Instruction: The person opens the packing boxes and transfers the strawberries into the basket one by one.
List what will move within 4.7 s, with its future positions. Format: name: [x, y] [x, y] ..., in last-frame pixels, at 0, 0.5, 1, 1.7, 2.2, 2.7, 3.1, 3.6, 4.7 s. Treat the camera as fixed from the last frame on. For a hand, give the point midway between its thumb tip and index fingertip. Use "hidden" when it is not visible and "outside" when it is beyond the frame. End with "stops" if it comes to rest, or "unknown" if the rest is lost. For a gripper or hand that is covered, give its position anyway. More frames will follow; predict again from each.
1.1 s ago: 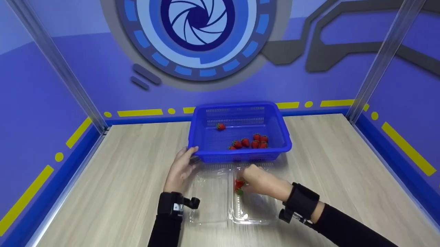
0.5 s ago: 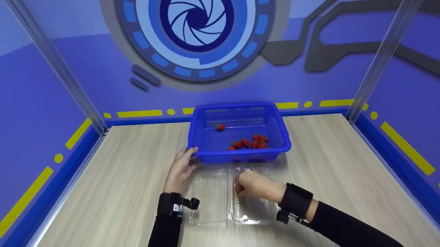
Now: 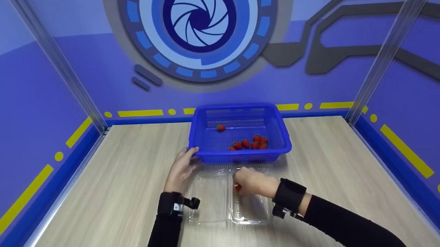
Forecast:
red strawberry: [238, 188] [240, 192] [242, 193] [242, 185] [246, 165] [253, 161] [254, 158] [255, 154] [247, 140]
right hand: [244, 193] [248, 195] [249, 195] [250, 189] [250, 171] [257, 165] [257, 161] [258, 157] [249, 144]

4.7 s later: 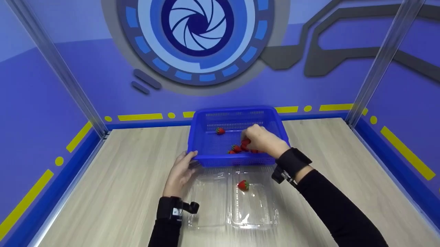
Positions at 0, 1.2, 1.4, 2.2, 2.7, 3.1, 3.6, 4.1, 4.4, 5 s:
red strawberry: [243, 185] [243, 185] [243, 185] [243, 186] [243, 192] [243, 192] [244, 193] [242, 169] [246, 156] [250, 152]
right hand: [248, 147] [250, 147] [249, 153] [246, 191] [247, 196] [247, 196] [246, 197] [245, 174] [248, 161] [253, 155]

